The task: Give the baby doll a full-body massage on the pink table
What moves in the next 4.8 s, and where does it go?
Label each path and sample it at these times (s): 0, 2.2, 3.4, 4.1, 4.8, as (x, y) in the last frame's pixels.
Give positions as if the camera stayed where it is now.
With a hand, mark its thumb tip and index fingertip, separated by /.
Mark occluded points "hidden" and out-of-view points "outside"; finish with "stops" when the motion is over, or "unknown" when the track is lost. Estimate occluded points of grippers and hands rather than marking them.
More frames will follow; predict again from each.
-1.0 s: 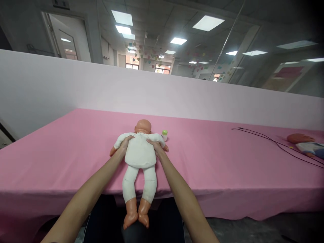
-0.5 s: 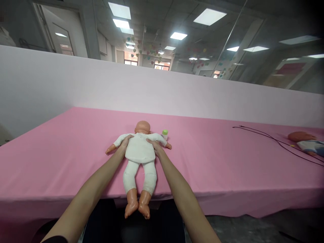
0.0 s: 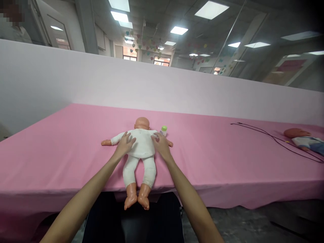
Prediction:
baby doll in white outfit: (141, 150) (139, 156) (141, 151) stops
right hand: (151, 137)/(152, 135) (124, 137)/(127, 124) (147, 135)/(144, 137) (145, 139)/(144, 142) (144, 142)/(143, 146)

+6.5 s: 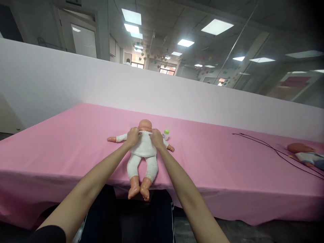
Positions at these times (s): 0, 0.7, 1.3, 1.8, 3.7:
left hand: (140, 133)/(140, 135) (141, 138)/(142, 140) (142, 141)/(142, 144) (142, 146)/(141, 148) (142, 153)/(141, 157)
right hand: (150, 135)/(150, 135) (149, 139)/(148, 138) (148, 141)/(145, 144) (147, 146)/(145, 147) (146, 154)/(143, 157)

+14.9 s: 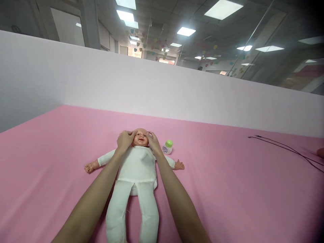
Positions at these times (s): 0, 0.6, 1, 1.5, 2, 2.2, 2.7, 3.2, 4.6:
left hand: (137, 131)/(135, 139) (139, 135)/(137, 130) (137, 141)/(140, 132) (139, 140)/(138, 134) unknown
right hand: (146, 132)/(145, 132) (143, 139)/(144, 131) (143, 143)/(143, 130) (143, 143)/(143, 131) (143, 135)/(144, 129) (142, 136)/(145, 131) (158, 158)/(160, 162) (171, 161)/(180, 163) (169, 155)/(172, 154)

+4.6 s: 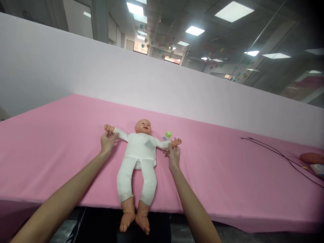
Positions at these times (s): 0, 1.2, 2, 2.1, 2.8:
left hand: (118, 133)/(116, 132) (131, 144)/(136, 143) (129, 141)/(133, 139) (129, 143)/(135, 142) (124, 136)/(124, 133)
right hand: (168, 142)/(171, 143) (155, 152)/(149, 148) (158, 150)/(156, 144) (156, 153)/(151, 148) (163, 145)/(166, 141)

